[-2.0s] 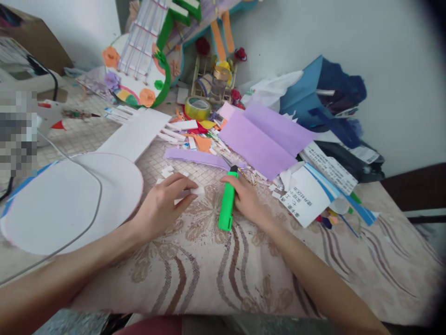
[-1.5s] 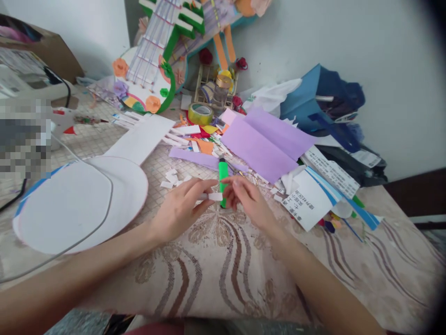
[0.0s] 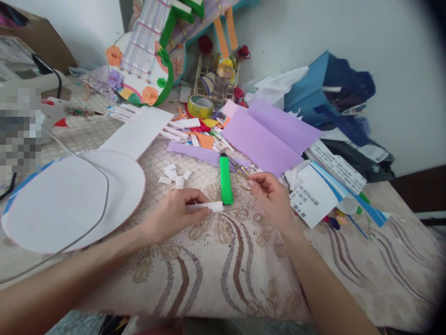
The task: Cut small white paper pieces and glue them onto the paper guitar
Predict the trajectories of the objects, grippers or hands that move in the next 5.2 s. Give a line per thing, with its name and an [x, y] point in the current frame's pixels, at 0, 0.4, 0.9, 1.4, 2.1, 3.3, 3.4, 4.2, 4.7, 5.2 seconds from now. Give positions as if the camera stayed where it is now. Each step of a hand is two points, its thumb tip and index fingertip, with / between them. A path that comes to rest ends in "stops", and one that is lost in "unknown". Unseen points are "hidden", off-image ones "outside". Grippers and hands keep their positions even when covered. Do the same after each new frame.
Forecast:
gold-handled scissors: [242, 172] [246, 172] [264, 168] [249, 190] [245, 190] [255, 181] [255, 180] [252, 191] [251, 189] [246, 195]
white paper strip with printed back: [205, 206] [205, 204] [203, 195] [211, 208] [210, 210] [227, 201] [226, 200] [221, 188] [222, 188] [232, 198]
small white paper piece: [217, 207] [215, 204] [211, 195] [221, 208] [223, 208] [211, 204] [211, 204] [210, 198] [210, 198] [217, 208]
left hand: [208, 210]/[208, 212] [209, 207]/[205, 210] [209, 200]/[203, 202] [216, 211]/[212, 214] [213, 202]/[213, 214] [212, 206]/[208, 205] [212, 208]/[209, 205] [210, 200]/[207, 197] [211, 202]/[208, 198] [221, 213]/[215, 200]
right hand: [251, 183]/[249, 181] [250, 180]/[250, 180] [256, 183]/[254, 179] [225, 212]/[232, 203] [224, 210]/[232, 203] [238, 202]/[241, 195] [239, 201]/[241, 194] [232, 203]/[237, 201] [234, 199]/[238, 198] [222, 206]/[228, 201]

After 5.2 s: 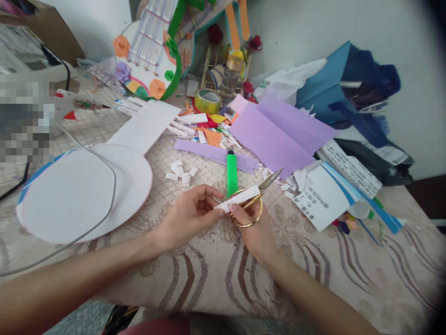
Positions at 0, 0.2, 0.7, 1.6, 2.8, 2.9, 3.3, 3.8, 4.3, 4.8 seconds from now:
gold-handled scissors: [256, 195] [257, 195] [255, 195] [264, 188] [260, 185] [246, 197] [240, 199] [290, 176] [254, 185] [243, 173]
white paper strip with printed back: [240, 197] [239, 196] [239, 196] [229, 181] [236, 226] [236, 231] [232, 232] [228, 189] [227, 177] [226, 173]
small white paper piece: [224, 207] [224, 205] [223, 207] [216, 190] [218, 224] [219, 228] [218, 228] [213, 194] [213, 185] [211, 182]
left hand: [229, 212]/[223, 199] [227, 210]/[222, 199] [226, 200]/[223, 203] [215, 193]/[213, 191] [218, 227]/[225, 194] [217, 230]/[226, 196] [215, 231]/[226, 198] [212, 196]/[212, 185] [214, 188]/[209, 177] [209, 174]/[207, 172]
right hand: [230, 205]/[235, 199] [235, 204]/[237, 200] [230, 202]/[235, 200] [247, 191]/[247, 191] [251, 201]/[248, 197] [239, 221]/[240, 209] [229, 231]/[233, 214] [290, 176]/[272, 184] [232, 190]/[238, 189] [218, 180]/[226, 177]

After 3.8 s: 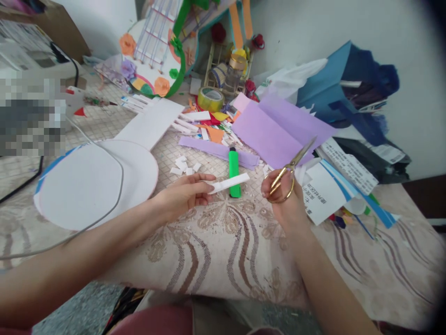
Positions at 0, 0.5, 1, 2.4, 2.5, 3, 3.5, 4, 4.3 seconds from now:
gold-handled scissors: [289, 170] [255, 179] [244, 167] [245, 170] [245, 170] [221, 191] [219, 190] stops
white paper strip with printed back: [230, 182] [229, 171] [228, 168] [227, 170] [227, 170] [211, 145] [222, 158] [221, 160] [220, 162]
small white paper piece: [215, 187] [216, 178] [215, 175] [212, 174] [212, 174] [195, 152] [202, 163] stops
left hand: [215, 189]/[215, 179] [218, 180]/[212, 171] [213, 167]/[210, 166] [220, 178]/[213, 180] [218, 176]/[211, 180] [196, 153]/[193, 158] [206, 166]/[201, 168] stops
right hand: [289, 170]/[272, 178] [234, 183]/[240, 183] [221, 174]/[228, 171] [218, 176]/[227, 172] [218, 176]/[227, 172] [210, 196]/[215, 203] [209, 195]/[217, 206] [206, 196]/[218, 208] [203, 195]/[218, 209]

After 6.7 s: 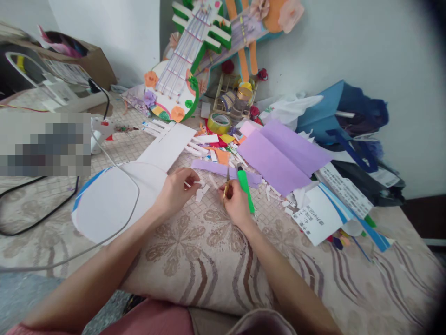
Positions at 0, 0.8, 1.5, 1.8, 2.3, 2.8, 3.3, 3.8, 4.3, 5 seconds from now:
gold-handled scissors: [228, 184] [246, 186] [244, 185] [238, 187] [239, 185] [238, 184] [237, 186] [236, 187] [235, 187] [244, 185]
white paper strip with printed back: [213, 182] [220, 188] [220, 191] [223, 192] [226, 191] [227, 191] [225, 193] [225, 192] [225, 191] [222, 189]
small white paper piece: [193, 184] [205, 189] [212, 192] [214, 193] [218, 194] [219, 195] [217, 194] [217, 195] [217, 193] [215, 191]
left hand: [199, 184]/[198, 183] [210, 193]/[209, 192] [219, 198]/[210, 193] [222, 201]/[211, 195] [221, 198]/[217, 195] [220, 193]/[215, 195] [219, 189]/[216, 194] [220, 195]/[215, 196] [220, 195]/[214, 194] [216, 192]/[212, 192]
right hand: [220, 191]/[222, 189] [228, 194]/[234, 187] [228, 190]/[231, 189] [219, 195]/[225, 192] [221, 194]/[226, 192] [222, 192]/[226, 193] [222, 191]/[226, 193] [221, 192]/[225, 193] [220, 192]/[224, 193] [232, 186]/[232, 188]

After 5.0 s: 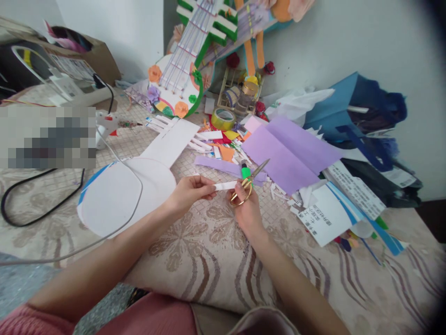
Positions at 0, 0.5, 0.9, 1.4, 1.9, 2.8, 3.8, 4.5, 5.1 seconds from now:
right hand: [235, 183]/[235, 185] [236, 184]/[236, 186] [225, 189]/[231, 188] [227, 188]/[233, 187] [228, 188]/[234, 185] [229, 188]/[234, 186] [223, 190]/[224, 184] [228, 187]/[232, 185] [230, 187]/[232, 184]

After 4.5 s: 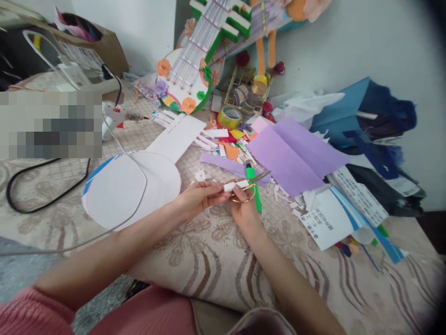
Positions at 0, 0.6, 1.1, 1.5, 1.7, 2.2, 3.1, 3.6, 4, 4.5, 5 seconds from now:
gold-handled scissors: [249, 184] [249, 185] [250, 184] [250, 184] [251, 185] [230, 196] [226, 197] [225, 198] [223, 199] [221, 201] [229, 214]
white paper strip with printed back: [237, 184] [237, 184] [237, 185] [236, 186] [235, 184] [220, 162] [226, 173] [225, 173] [224, 174] [222, 177] [229, 190]
small white paper piece: [229, 187] [230, 187] [228, 188] [227, 189] [227, 186] [212, 165] [216, 174] [216, 174] [215, 175] [213, 177] [221, 189]
left hand: [224, 187]/[227, 188] [226, 190]/[227, 188] [225, 189]/[227, 189] [225, 189]/[226, 190] [226, 187]/[223, 188] [212, 167]/[208, 168] [215, 175]/[212, 175] [215, 175]/[212, 176] [215, 175]/[211, 177] [213, 177]/[209, 178] [223, 189]/[217, 189]
right hand: [233, 185]/[237, 184] [236, 185]/[238, 183] [232, 188]/[237, 184] [229, 189]/[235, 184] [235, 187]/[236, 184] [223, 202]/[223, 204] [226, 203]/[222, 212] [223, 201]/[222, 212] [221, 202]/[220, 214] [217, 202]/[219, 216] [221, 215]/[224, 230]

